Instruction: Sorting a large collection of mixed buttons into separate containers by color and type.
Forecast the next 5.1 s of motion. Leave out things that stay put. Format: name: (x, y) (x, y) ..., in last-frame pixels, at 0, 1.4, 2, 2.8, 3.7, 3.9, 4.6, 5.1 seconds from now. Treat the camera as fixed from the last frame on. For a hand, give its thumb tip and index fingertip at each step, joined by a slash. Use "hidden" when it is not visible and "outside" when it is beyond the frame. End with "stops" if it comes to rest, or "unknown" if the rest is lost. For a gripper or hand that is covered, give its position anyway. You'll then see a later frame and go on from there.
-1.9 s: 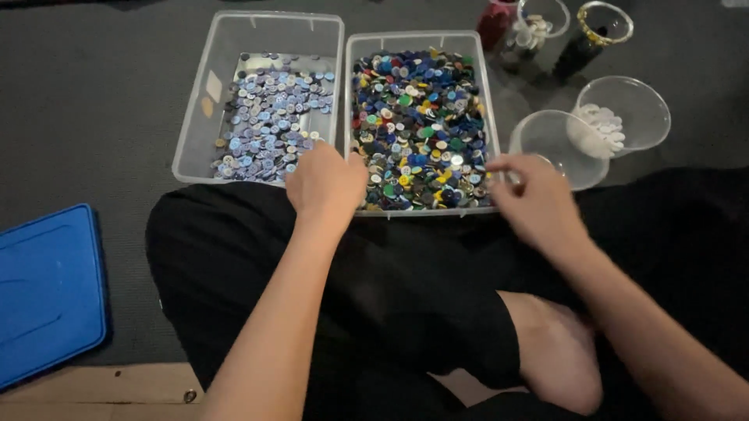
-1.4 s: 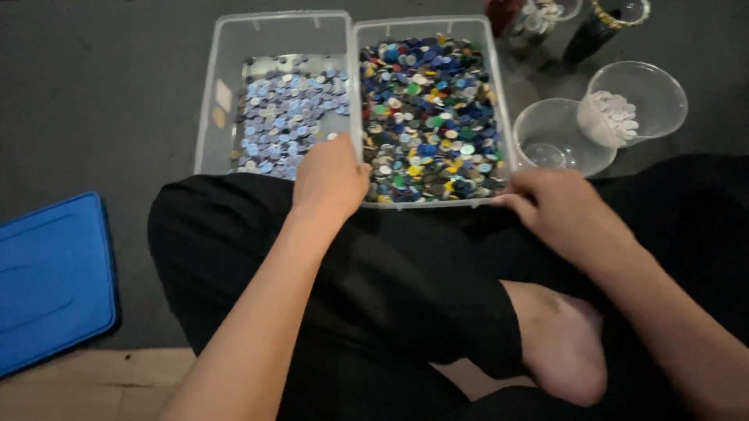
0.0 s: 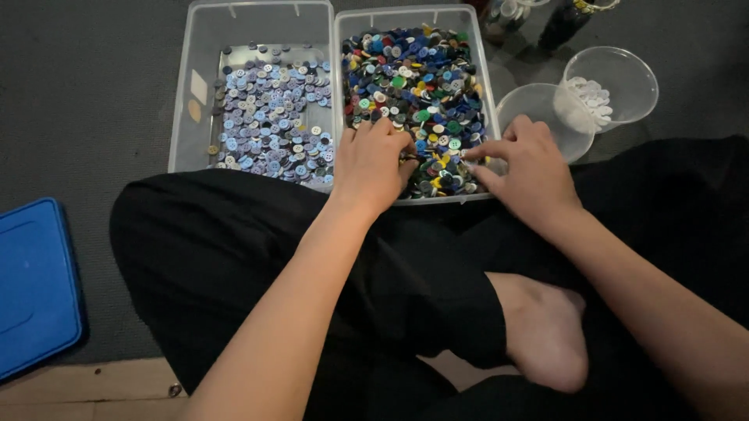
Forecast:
pale teal button: (454, 144) (450, 155) (524, 129) (524, 129) (524, 129) (524, 129) hidden hidden
blue button: hidden hidden hidden (425, 146) (471, 117) (518, 109) (505, 137) hidden
small purple-blue button: hidden hidden hidden hidden hidden hidden (426, 149) (453, 149)
left hand: (412, 164)/(405, 154) (435, 165)/(444, 152) (422, 154)/(417, 144) (406, 154)/(402, 143) (422, 152)/(412, 153) (417, 128)/(413, 140) (426, 158)/(420, 149) (448, 149)/(438, 157)
right hand: (477, 169)/(476, 156) (448, 169)/(453, 161) (504, 133)/(516, 110) (432, 154)/(432, 138) (471, 111)/(473, 118) (530, 104)/(533, 113) (510, 110)/(533, 122) (448, 160)/(453, 146)

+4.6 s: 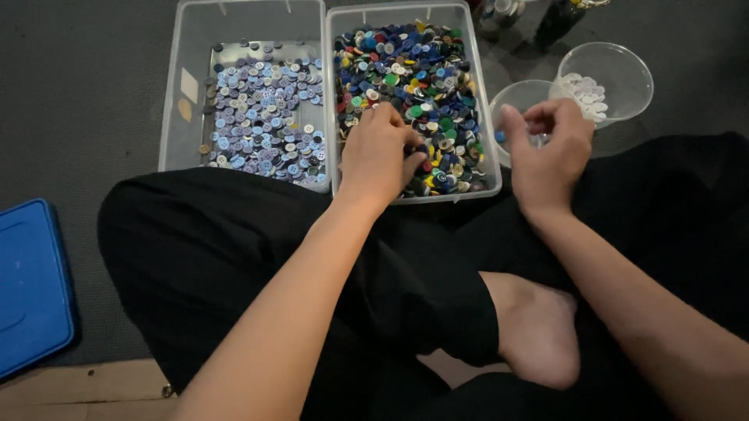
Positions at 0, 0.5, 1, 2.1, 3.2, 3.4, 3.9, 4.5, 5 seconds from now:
small purple-blue button: (421, 149) (448, 149) hidden hidden hidden hidden hidden hidden hidden
handful of mixed buttons: hidden hidden hidden (405, 68) (429, 112) (468, 96) hidden hidden hidden
small white button: hidden hidden hidden hidden hidden hidden (448, 112) (549, 98) hidden
left hand: (421, 158)/(415, 149) (442, 148)/(433, 157) (410, 152)/(407, 147) (381, 78)/(381, 44) (378, 119)/(382, 81) (374, 104)/(366, 82) (402, 127)/(399, 118) stops
right hand: (504, 110)/(528, 121) (443, 160)/(447, 146) (483, 129)/(486, 118) (427, 76)/(411, 59) (470, 75)/(449, 81) (481, 62)/(463, 68) (457, 123)/(448, 112) (533, 101)/(526, 92) (532, 122)/(525, 116)

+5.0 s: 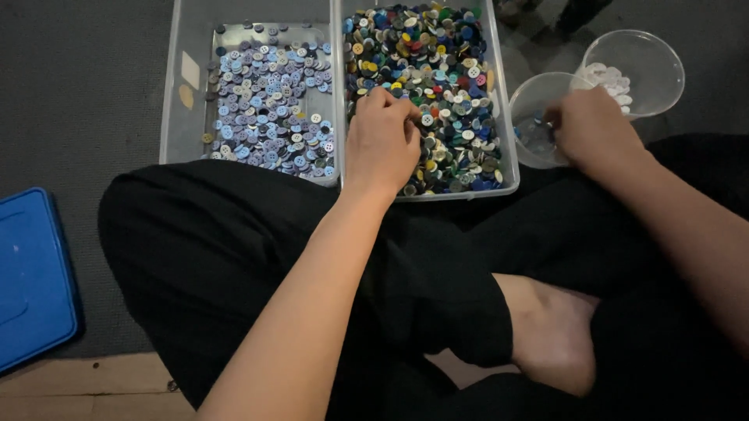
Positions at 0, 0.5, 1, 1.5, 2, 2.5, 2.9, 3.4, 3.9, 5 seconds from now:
small purple-blue button: hidden hidden (424, 113) (478, 93) hidden hidden hidden hidden hidden hidden
left hand: (414, 124)/(418, 116) (418, 127)/(409, 124) (415, 102)/(411, 133) (386, 112)/(392, 91) (391, 107)/(394, 113) (448, 126)/(444, 130) (384, 132)/(385, 102) (369, 74)/(369, 75) (380, 50)/(376, 60) (430, 91)/(434, 80)
right hand: (554, 118)/(547, 111) (485, 100)/(477, 89) (445, 132)/(443, 116) (483, 89)/(487, 96) (479, 129)/(471, 104) (457, 130)/(462, 122) (491, 78)/(500, 68) (458, 74)/(459, 73) (456, 54)/(447, 55) (533, 94)/(538, 92)

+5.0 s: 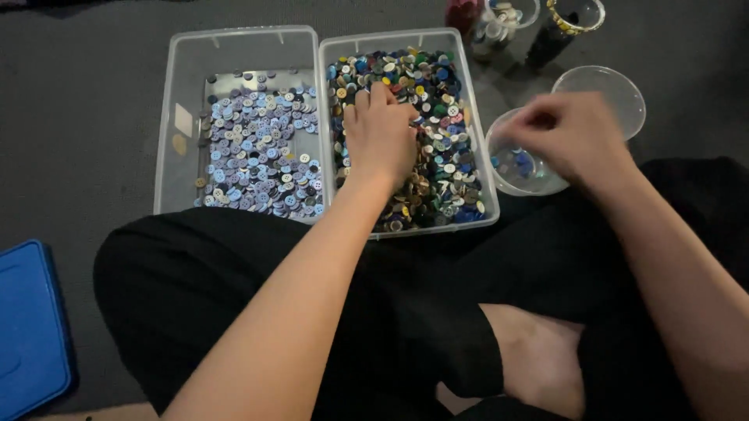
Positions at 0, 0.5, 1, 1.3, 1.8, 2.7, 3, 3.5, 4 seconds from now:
left hand: (407, 130)/(409, 120) (410, 120)/(409, 111) (405, 114)/(397, 115) (422, 122)/(414, 139) (423, 162)/(419, 162) (424, 176)/(423, 181) (426, 186)/(422, 187) stops
right hand: (503, 133)/(507, 131) (442, 164)/(447, 160) (454, 160)/(448, 154) (453, 164)/(455, 162) (439, 153)/(432, 139) (474, 168)/(472, 154) (447, 173)/(440, 159) (451, 176)/(455, 169) (449, 179)/(453, 179)

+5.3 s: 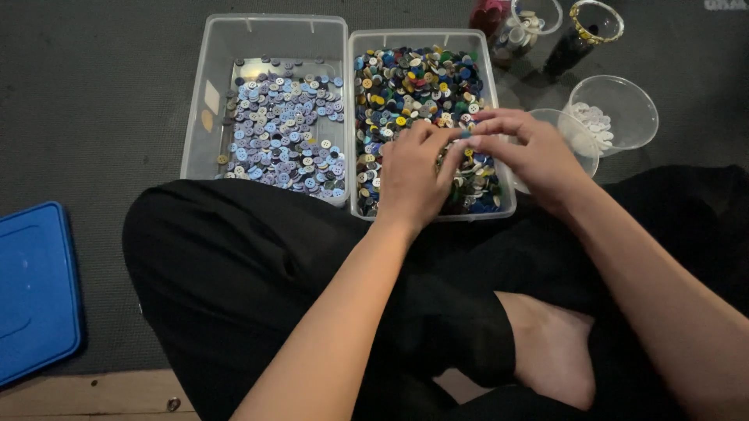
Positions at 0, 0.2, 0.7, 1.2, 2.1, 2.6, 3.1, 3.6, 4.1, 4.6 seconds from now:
light blue button: (465, 133) (461, 136) (479, 130) (521, 159) hidden hidden hidden hidden hidden hidden
dark purple button: hidden hidden hidden hidden hidden (461, 160) (484, 154) (570, 142) hidden hidden
left hand: (465, 145)/(460, 138) (459, 136)/(454, 148) (453, 133)/(453, 156) (475, 186)/(464, 178) (441, 156)/(432, 170) (452, 152)/(438, 169) (452, 147)/(437, 175) (443, 146)/(448, 170) (456, 147)/(432, 172) (465, 193)/(458, 186)
right hand: (467, 145)/(468, 137) (465, 143)/(463, 137) (485, 130)/(479, 122) (515, 144)/(535, 125) (489, 188)/(489, 180) (469, 176)/(471, 158) (483, 155)/(486, 167) (585, 138)/(585, 143) (532, 128)/(516, 127) (488, 201)/(492, 194)

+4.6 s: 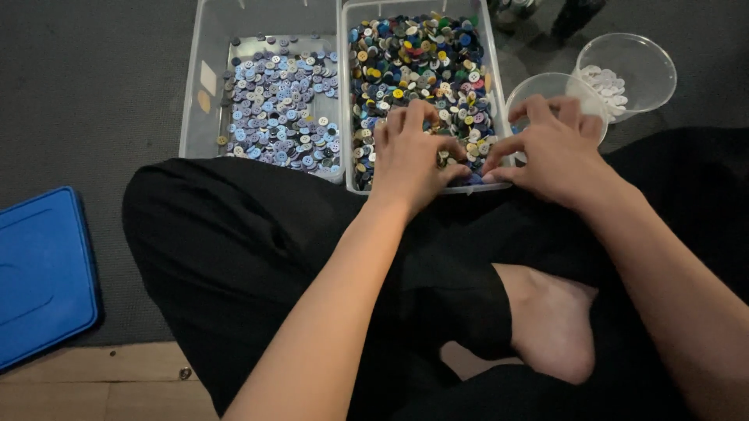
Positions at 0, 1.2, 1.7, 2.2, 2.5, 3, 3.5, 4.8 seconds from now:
blue button: (474, 178) (479, 126) (530, 107) hidden hidden hidden hidden hidden
left hand: (465, 171)/(457, 163) (454, 135)/(449, 139) (470, 149)/(459, 151) (467, 183)/(468, 175) (456, 175)/(459, 163) (456, 138)/(449, 146) (458, 136)/(452, 144) (452, 153)/(447, 153)
right hand: (490, 178)/(495, 171) (479, 130)/(488, 133) (531, 106)/(551, 115) (512, 177)/(496, 172) (503, 173)/(496, 175) (541, 122)/(556, 109) (521, 120)/(531, 119) (521, 170)/(511, 176)

